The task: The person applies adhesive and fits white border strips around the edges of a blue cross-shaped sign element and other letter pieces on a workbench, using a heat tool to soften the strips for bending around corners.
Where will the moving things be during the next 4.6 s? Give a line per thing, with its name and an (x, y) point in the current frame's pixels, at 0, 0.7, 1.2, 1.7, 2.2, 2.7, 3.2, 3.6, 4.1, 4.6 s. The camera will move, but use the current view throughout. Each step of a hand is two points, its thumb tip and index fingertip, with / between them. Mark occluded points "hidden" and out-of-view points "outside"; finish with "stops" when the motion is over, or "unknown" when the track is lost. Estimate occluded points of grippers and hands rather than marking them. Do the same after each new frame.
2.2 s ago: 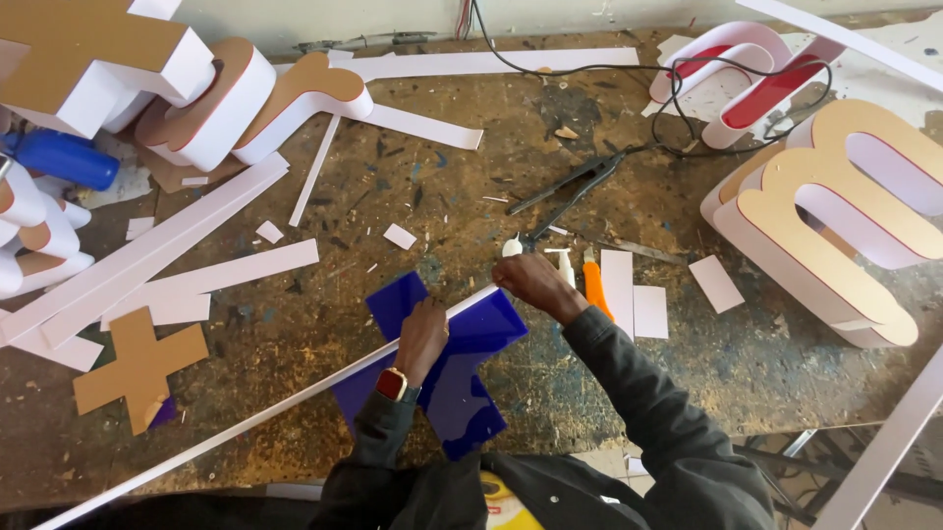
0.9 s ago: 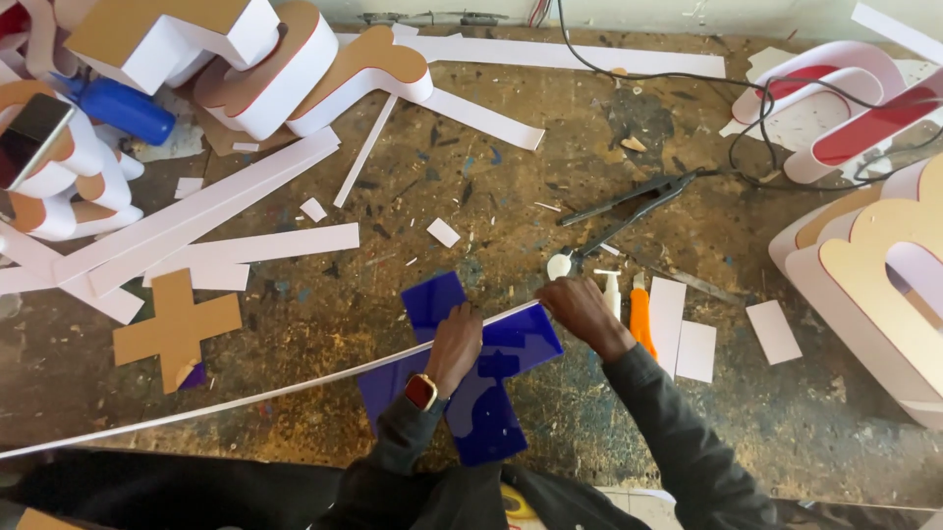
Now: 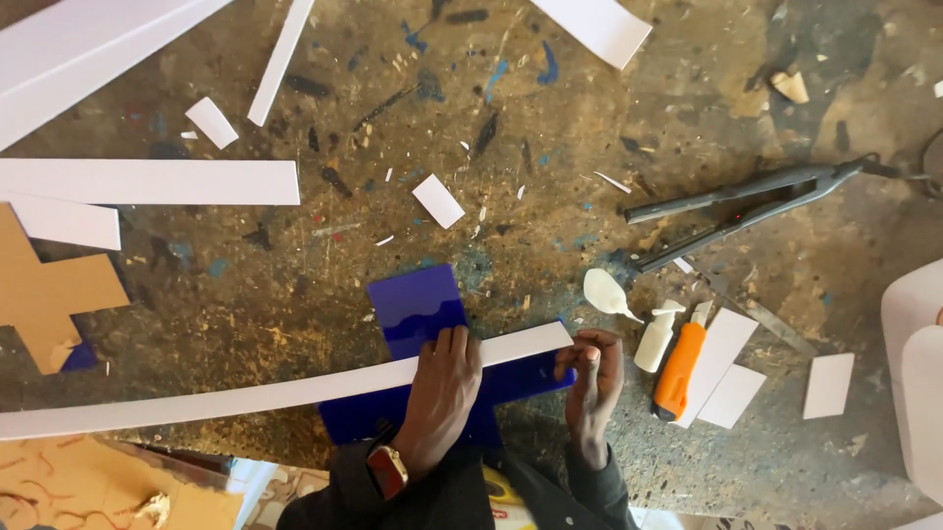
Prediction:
long white border strip: (287, 393) (292, 380) (286, 384) (249, 427) (216, 427) (208, 424) (201, 430) (208, 439) (222, 430) (227, 430)
small white glue bottle with thin nozzle: (654, 340) (654, 340) (654, 340) (636, 330) (621, 408) (595, 383) (650, 355) (661, 340) stops
left hand: (464, 360)/(467, 354) (467, 356)/(469, 352) (464, 351)/(467, 354) (472, 355)/(466, 355) (474, 350)/(471, 342) (474, 353)/(473, 343) (469, 352)/(469, 342) (472, 344)/(474, 330) (471, 348)/(472, 339) (473, 347)/(472, 339)
right hand: (592, 354)/(578, 339) (575, 339)/(568, 339) (589, 353)/(594, 345) (632, 356)/(654, 352) (602, 439)/(613, 441) (613, 418)/(593, 433) (639, 385)/(675, 395) (566, 349)/(578, 346) (566, 331)/(570, 328) (571, 328)/(572, 328)

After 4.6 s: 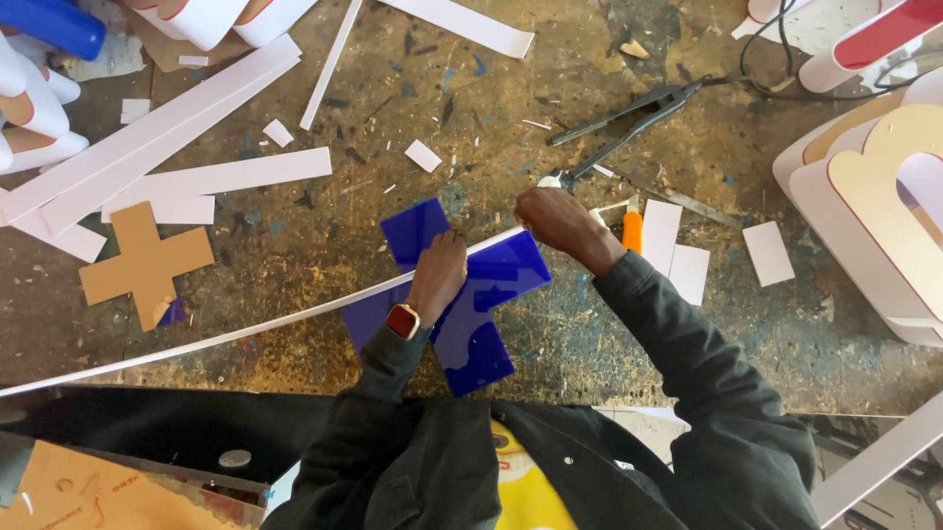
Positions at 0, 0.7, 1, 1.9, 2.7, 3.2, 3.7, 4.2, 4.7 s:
long white border strip: (273, 322) (252, 330) (346, 302) (329, 307) (303, 330) (294, 328) (308, 306) (320, 300) (315, 301)
left hand: (457, 257)/(456, 254) (460, 252)/(458, 247) (463, 253)/(459, 249) (473, 249)/(470, 251) (486, 254)/(485, 242) (479, 258)/(473, 261) (474, 257)/(470, 261) stops
right hand: (527, 226)/(528, 226) (527, 221)/(527, 222) (524, 238)/(526, 212) (476, 393)/(470, 332) (494, 388)/(486, 330) (496, 371)/(487, 319) (490, 341)/(487, 312) stops

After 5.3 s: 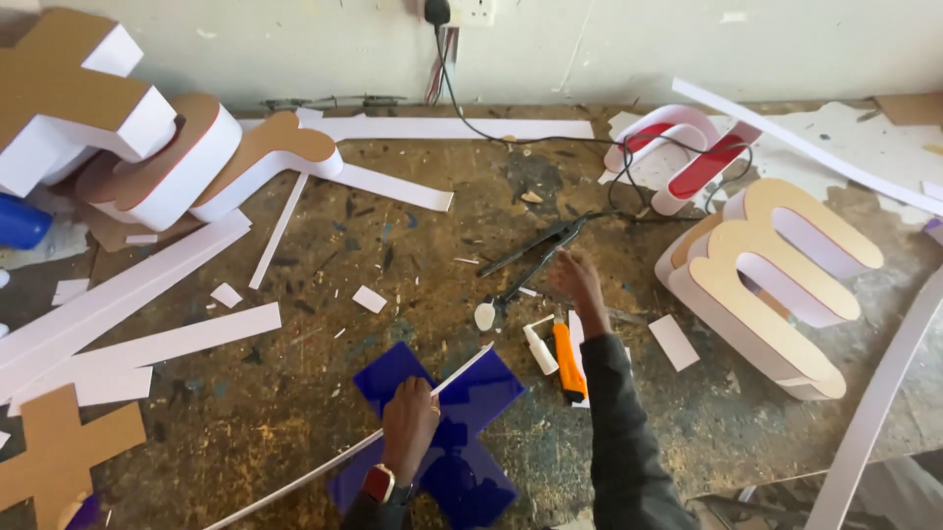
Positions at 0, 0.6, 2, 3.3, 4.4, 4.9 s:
long white border strip: (346, 455) (333, 460) (225, 523) (275, 486) (251, 509) (266, 501)
black corded flat-iron heat tool: (542, 249) (553, 225) (497, 362) (451, 359) (453, 361) (443, 361)
right hand: (561, 249)/(559, 263) (568, 211)/(559, 220) (478, 364)/(468, 343) (462, 372)/(450, 339) (451, 366)/(443, 327) (449, 370)/(440, 332)

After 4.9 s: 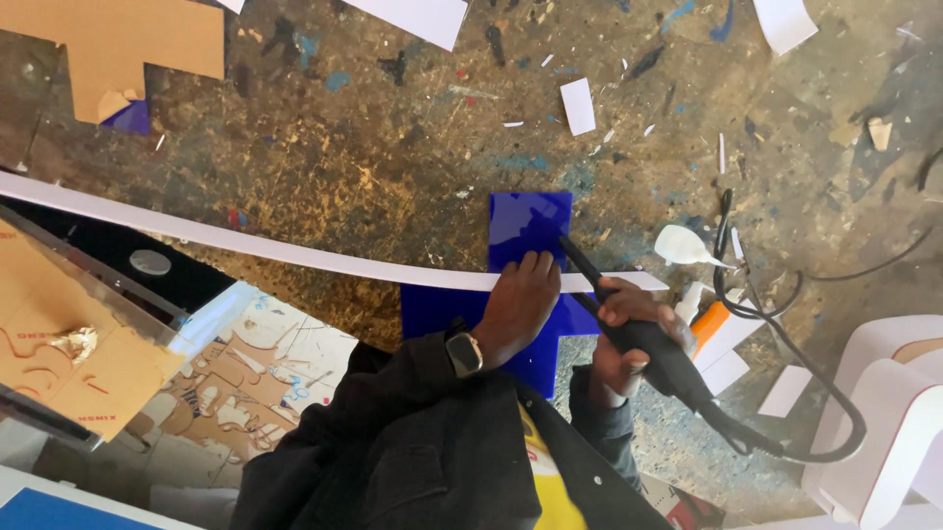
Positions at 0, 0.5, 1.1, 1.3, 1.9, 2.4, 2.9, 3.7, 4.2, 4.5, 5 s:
long white border strip: (327, 261) (337, 262) (278, 261) (256, 263) (238, 268) (275, 263) (327, 271) (325, 270) (302, 267) (296, 267) (276, 269)
black corded flat-iron heat tool: (637, 336) (632, 328) (635, 342) (641, 347) (637, 362) (625, 319) (639, 332) (646, 340) stops
left hand: (545, 280)/(547, 282) (544, 277)/(547, 280) (564, 303)/(568, 288) (573, 310)/(572, 291) (574, 309)/(572, 297) (573, 303)/(568, 283) (565, 291)/(556, 287) (567, 293)/(559, 276) (567, 297)/(558, 282) (567, 297)/(557, 285) (572, 303)/(568, 290)
right hand: (644, 367)/(675, 314) (629, 363)/(658, 311) (634, 362)/(670, 305) (637, 363)/(673, 303) (629, 375)/(660, 311) (610, 317)/(654, 281) (623, 332)/(648, 314) (633, 343)/(656, 321) (629, 346)/(652, 318) (622, 344)/(645, 309) (631, 343)/(662, 306)

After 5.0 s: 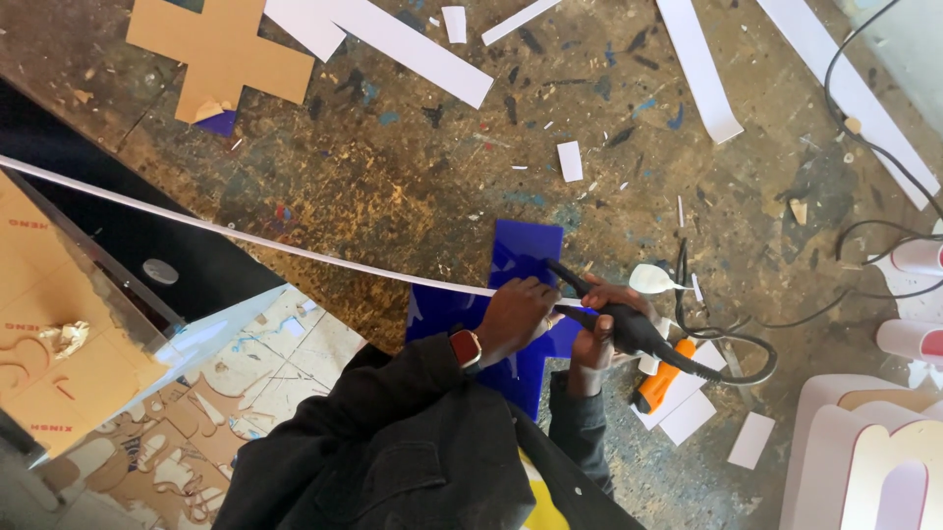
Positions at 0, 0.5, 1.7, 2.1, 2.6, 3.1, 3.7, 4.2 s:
long white border strip: (302, 252) (292, 252) (270, 234) (252, 231) (227, 229) (263, 245) (240, 235) (261, 239)
black corded flat-iron heat tool: (616, 319) (618, 315) (620, 318) (618, 324) (620, 332) (627, 336) (620, 336) (634, 362)
right hand: (608, 321)/(633, 289) (613, 320)/(633, 290) (614, 318)/(638, 290) (609, 324)/(629, 298) (611, 324)/(636, 297) (611, 327)/(638, 298) (608, 322)/(632, 294) (626, 354)/(650, 320)

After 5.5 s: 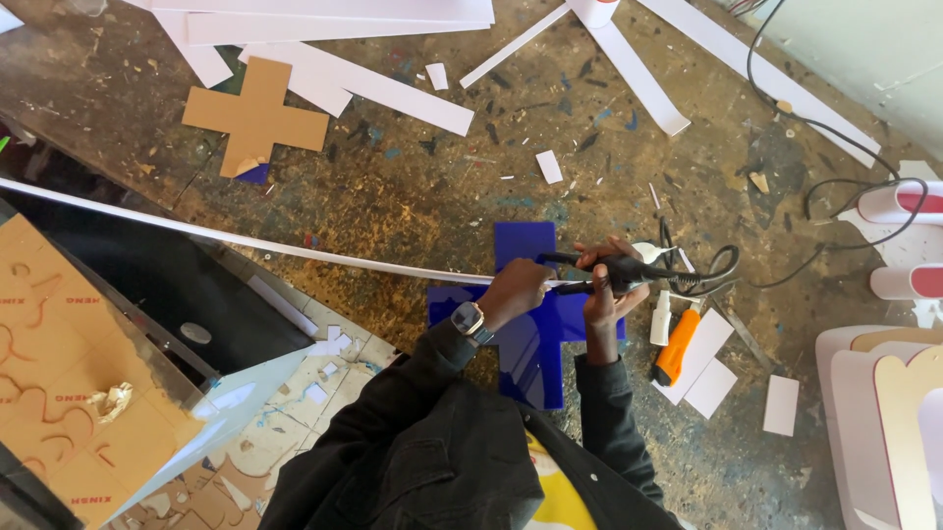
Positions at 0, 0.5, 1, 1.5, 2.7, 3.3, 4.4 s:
right hand: (600, 266)/(611, 237) (596, 262)/(611, 233) (595, 258)/(610, 228) (593, 255)/(610, 224) (592, 253)/(607, 224) (592, 252)/(609, 222) (595, 246)/(613, 220)

